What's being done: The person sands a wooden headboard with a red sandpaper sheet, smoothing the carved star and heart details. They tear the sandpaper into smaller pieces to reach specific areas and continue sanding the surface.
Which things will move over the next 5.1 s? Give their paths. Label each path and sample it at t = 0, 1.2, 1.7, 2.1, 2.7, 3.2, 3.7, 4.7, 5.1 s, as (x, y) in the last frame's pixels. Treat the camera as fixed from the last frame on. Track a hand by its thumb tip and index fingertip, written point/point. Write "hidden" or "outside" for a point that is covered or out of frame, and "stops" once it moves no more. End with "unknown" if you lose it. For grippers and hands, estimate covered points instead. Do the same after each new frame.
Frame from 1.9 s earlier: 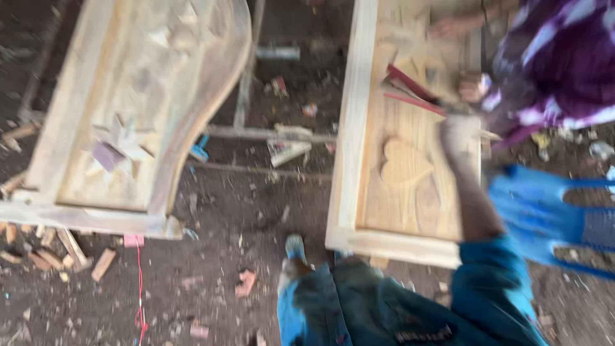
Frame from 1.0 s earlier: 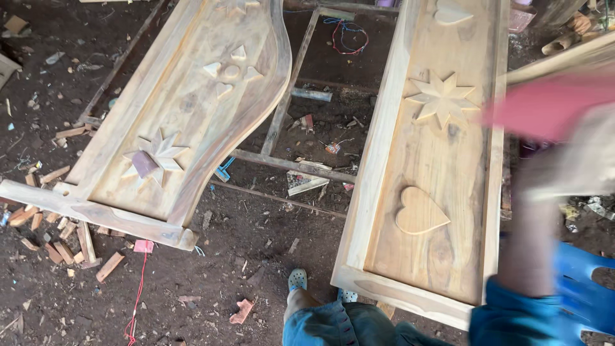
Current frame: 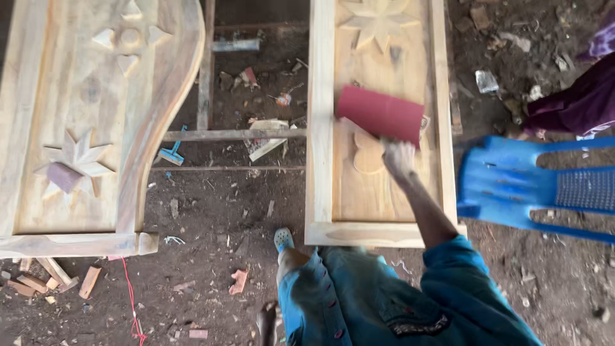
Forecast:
red sandpaper sheet: hidden (382, 272) (397, 322) outside outside outside (409, 312) (379, 314) outside
stack of red sandpaper sheets: hidden (432, 313) outside outside outside outside outside outside outside
left hand: (276, 288)/(275, 291) (364, 232)/(369, 230) (394, 302)/(417, 270) outside outside outside (403, 293)/(402, 295) (377, 301)/(374, 303) (369, 309)/(369, 312)

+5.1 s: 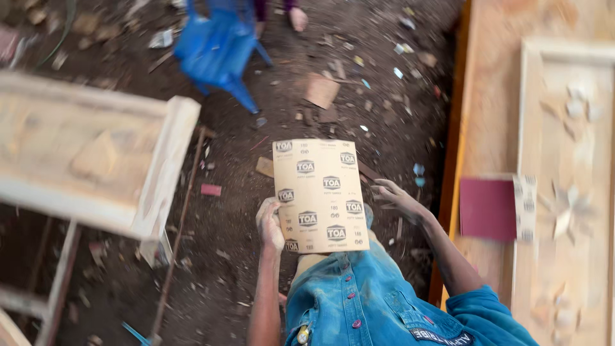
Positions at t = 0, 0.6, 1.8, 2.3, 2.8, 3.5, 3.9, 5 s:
red sandpaper sheet: (320, 196) (217, 270) outside outside outside outside outside outside
left hand: (277, 206)/(281, 206) (220, 319)/(210, 318) outside outside outside outside outside outside
right hand: (377, 191)/(374, 183) (244, 236)/(234, 232) outside outside outside outside outside outside

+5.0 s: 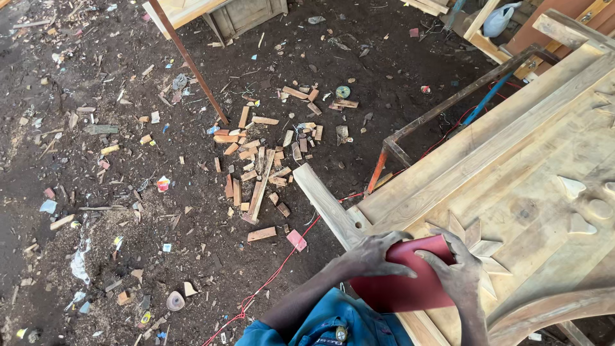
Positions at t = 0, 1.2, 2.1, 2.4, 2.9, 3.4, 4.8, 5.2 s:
red sandpaper sheet: (408, 277) (404, 272) (398, 277) (405, 261) (397, 275) (396, 276) (411, 209) (396, 187)
left hand: (410, 277)/(407, 244) (424, 265)/(418, 246) (421, 271)/(411, 255) (421, 263)/(407, 248) (418, 266)/(411, 248) (416, 268)/(406, 251) (374, 196)/(378, 177) (350, 190)/(366, 184)
right hand: (420, 254)/(435, 231) (431, 252)/(443, 232) (429, 254)/(438, 242) (425, 256)/(440, 237) (425, 253)/(444, 236) (420, 257)/(438, 239) (434, 241)/(453, 228) (407, 232)/(410, 220)

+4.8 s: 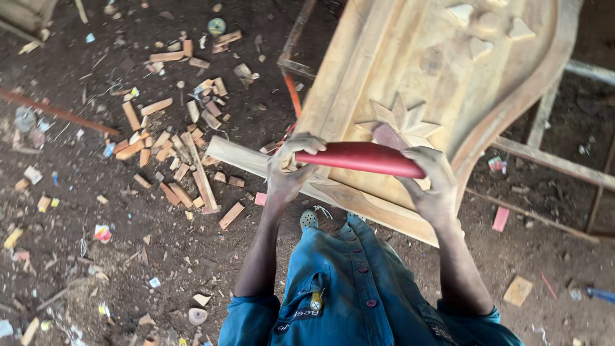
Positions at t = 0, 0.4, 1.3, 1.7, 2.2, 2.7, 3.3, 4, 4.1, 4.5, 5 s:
red sandpaper sheet: (360, 159) (340, 137) (347, 161) (345, 158) (348, 161) (351, 159) (348, 159) (351, 158) stops
left hand: (321, 165)/(314, 147) (301, 164)/(312, 152) (313, 181)/(309, 184) (311, 179)/(309, 161) (317, 189)/(326, 171) (335, 183)/(327, 168) (339, 185)/(335, 163) stops
right hand: (396, 174)/(406, 155) (372, 172)/(368, 161) (357, 192)/(363, 181) (357, 189)/(363, 180) (354, 189)/(365, 179) (353, 189)/(366, 177) (350, 190)/(365, 177) (351, 190)/(367, 178) (350, 190)/(366, 178) (351, 190)/(366, 177) (345, 187)/(361, 173)

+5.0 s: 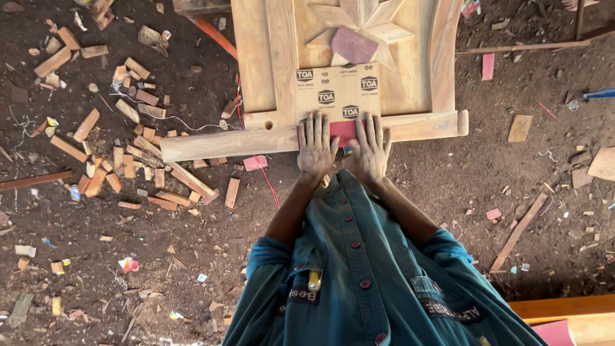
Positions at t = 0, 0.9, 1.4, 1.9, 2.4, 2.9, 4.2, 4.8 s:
red sandpaper sheet: (337, 105) (336, 109) (335, 105) (339, 114) (340, 113) (335, 108) (345, 123) (352, 161)
left hand: (337, 139)/(324, 117) (334, 145)/(321, 121) (332, 143)/(321, 120) (339, 132)/(326, 111) (330, 139)/(313, 115) (325, 133)/(309, 111) (308, 131)/(295, 105) (344, 126)/(330, 95)
right hand: (347, 145)/(357, 120) (351, 160)/(371, 133) (335, 121)/(356, 95) (338, 130)/(357, 101) (339, 128)/(360, 101) (326, 130)/(335, 103) (385, 143)/(377, 140) (407, 161)/(385, 154)

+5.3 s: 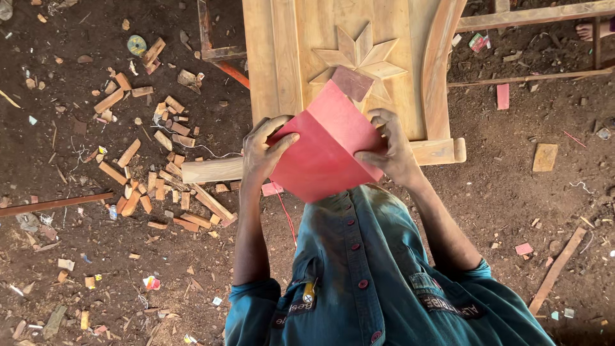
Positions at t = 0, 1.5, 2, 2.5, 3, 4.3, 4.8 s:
red sandpaper sheet: (325, 146) (327, 166) (329, 170) (324, 159) (341, 172) (295, 170) (292, 163)
left hand: (296, 136)/(288, 118) (342, 147)/(340, 143) (345, 150)/(341, 145) (342, 149)/(341, 146) (334, 146)/(331, 142) (317, 128)/(284, 102) (307, 124)/(290, 106)
right hand: (353, 160)/(370, 115) (351, 149)/(350, 141) (353, 149)/(351, 143) (351, 149)/(349, 144) (340, 142)/(339, 137) (330, 131)/(334, 131) (327, 124)/(333, 126)

